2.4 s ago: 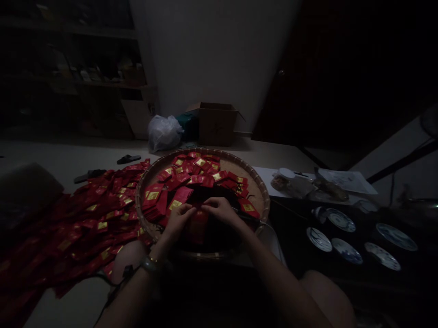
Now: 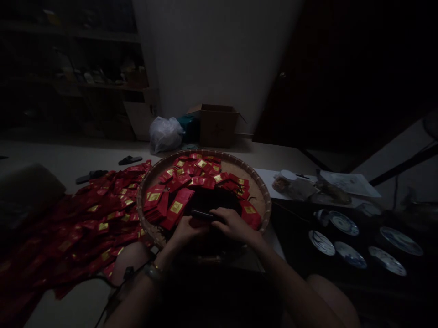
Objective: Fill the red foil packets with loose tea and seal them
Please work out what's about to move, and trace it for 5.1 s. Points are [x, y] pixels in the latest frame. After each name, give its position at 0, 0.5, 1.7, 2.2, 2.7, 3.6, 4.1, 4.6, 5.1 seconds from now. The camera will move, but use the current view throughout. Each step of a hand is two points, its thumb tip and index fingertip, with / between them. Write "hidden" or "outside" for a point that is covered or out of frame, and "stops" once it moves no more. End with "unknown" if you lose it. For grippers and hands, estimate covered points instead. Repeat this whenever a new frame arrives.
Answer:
black handheld heat sealer: [209, 218] [209, 217] [239, 213] [243, 219] stops
red foil packet: [198, 227] [198, 227] [198, 227] [198, 231] [200, 216] hidden hidden hidden hidden
red foil packet: [179, 203] [179, 203] [179, 203] [179, 203] [179, 203] [182, 203] [182, 204] [180, 206] [196, 209]
left hand: [210, 230]/[208, 223] [209, 229]/[208, 222] [201, 212]/[202, 209] [198, 214]/[199, 219] [185, 205]/[191, 209] [176, 216]/[177, 216] [173, 216]/[173, 211] [167, 212]/[171, 209] [196, 213]/[196, 206]
right hand: [213, 223]/[206, 216] [212, 223]/[206, 218] [237, 218]/[235, 210] [202, 216]/[201, 218] [206, 197]/[206, 195] [196, 218]/[196, 217] [195, 224]/[194, 221] [200, 221]/[196, 215] [205, 212]/[209, 195]

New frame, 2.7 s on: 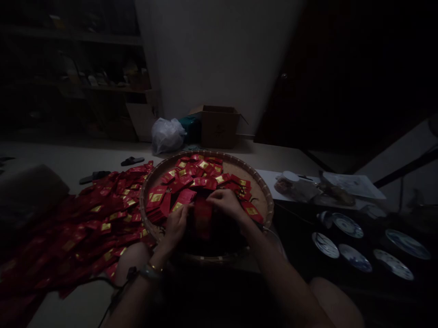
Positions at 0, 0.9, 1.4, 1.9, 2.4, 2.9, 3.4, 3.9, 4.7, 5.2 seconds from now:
red foil packet: [183, 201] [184, 204] [184, 205] [182, 207] [198, 209] [200, 217] [203, 222] [210, 227] [206, 226] [205, 222]
left hand: [187, 206]/[193, 209] [178, 216]/[179, 217] [175, 217]/[175, 211] [169, 213]/[173, 209] [198, 214]/[198, 207] [200, 221]/[205, 222] [201, 215]/[206, 219] [206, 220]/[210, 219] [203, 233]/[207, 214] [200, 230]/[208, 223]
right hand: [208, 198]/[208, 196] [198, 218]/[198, 218] [197, 225]/[196, 222] [202, 221]/[198, 216] [207, 213]/[211, 196] [207, 211]/[198, 201] [208, 218]/[207, 223] [204, 233]/[210, 241] [207, 208]/[196, 232] [216, 207]/[206, 218]

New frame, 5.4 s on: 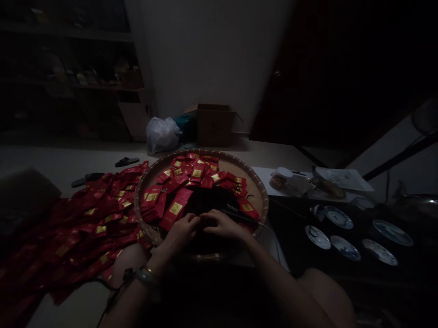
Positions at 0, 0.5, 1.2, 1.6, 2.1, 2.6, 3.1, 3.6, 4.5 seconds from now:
red foil packet: [198, 222] [192, 221] [192, 220] [193, 220] [193, 220] [191, 220] [189, 220] [192, 220] [202, 221]
left hand: [195, 228]/[202, 221] [191, 226]/[195, 218] [193, 224]/[197, 214] [194, 225]/[200, 215] [193, 224]/[199, 216] [192, 225]/[196, 218] [190, 226]/[194, 218] [193, 230]/[192, 207] [207, 235]/[208, 215]
right hand: [205, 229]/[201, 214] [210, 254]/[202, 226] [214, 218]/[208, 207] [206, 208]/[201, 210] [205, 216]/[197, 210] [200, 217]/[193, 207] [202, 213]/[194, 210] [198, 223]/[195, 225] [201, 208]/[208, 215]

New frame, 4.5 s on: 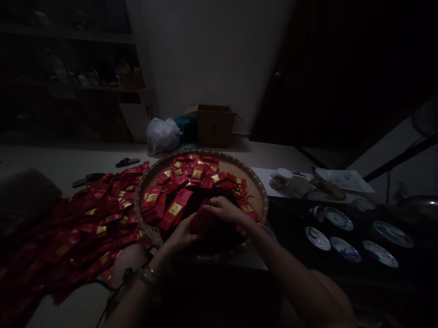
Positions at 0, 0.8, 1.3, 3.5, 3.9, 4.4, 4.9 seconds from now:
black handheld heat sealer: [239, 216] [239, 216] [239, 216] [240, 216] [239, 208] [205, 216] [205, 216]
red foil packet: [201, 221] [195, 219] [190, 224] [193, 229] stops
left hand: [206, 236]/[207, 215] [203, 228]/[202, 217] [200, 228]/[197, 217] [201, 218]/[199, 217] [202, 219]/[199, 218] [204, 224]/[203, 219] [204, 225]/[202, 220]
right hand: [201, 208]/[207, 215] [203, 210]/[198, 205] [220, 190]/[219, 189] [237, 220]/[238, 210] [232, 211]/[232, 206] [209, 220]/[205, 215] [208, 223]/[202, 212]

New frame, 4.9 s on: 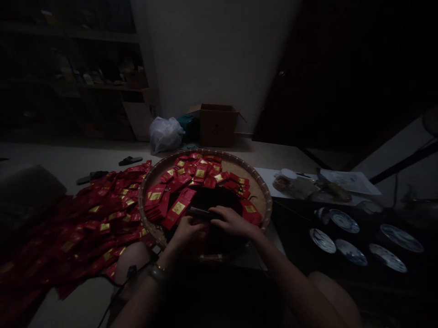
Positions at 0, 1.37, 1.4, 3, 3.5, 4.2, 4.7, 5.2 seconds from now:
black handheld heat sealer: [209, 215] [218, 214] [218, 214] [243, 226] stops
red foil packet: hidden [181, 204] [181, 204] [181, 204] [181, 203] [190, 208] [198, 220] [195, 213]
left hand: [208, 224]/[205, 219] [211, 231]/[209, 223] [211, 231]/[209, 223] [192, 206]/[198, 214] [180, 213]/[176, 208] [190, 215]/[193, 215] [196, 215]/[197, 213] [196, 214]/[194, 208]
right hand: [212, 222]/[205, 212] [212, 217]/[206, 210] [212, 217]/[206, 210] [207, 203]/[209, 211] [207, 199]/[205, 197] [200, 204]/[199, 199] [208, 210]/[204, 197] [199, 221]/[200, 207]

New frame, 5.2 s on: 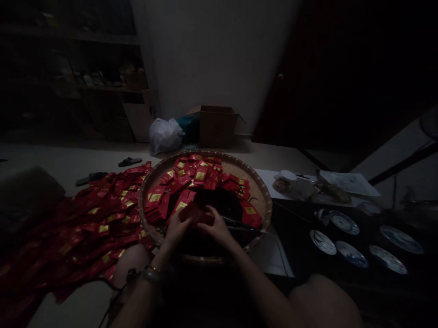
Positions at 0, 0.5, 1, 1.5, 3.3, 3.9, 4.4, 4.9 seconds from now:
red foil packet: [196, 215] [202, 207] [201, 217] [208, 218] [201, 226] [188, 221] [189, 220] [196, 215]
left hand: [196, 216]/[194, 210] [197, 219]/[201, 215] [196, 218]/[199, 216] [199, 221]/[203, 219] [196, 231]/[201, 216] [192, 224]/[187, 211] [193, 224]/[188, 210] [204, 218]/[198, 208]
right hand: [200, 223]/[200, 209] [214, 212]/[213, 198] [211, 211]/[209, 209] [207, 222]/[208, 222] [213, 207]/[195, 227] [201, 248]/[188, 239] [209, 221]/[204, 215] [201, 201]/[203, 195]

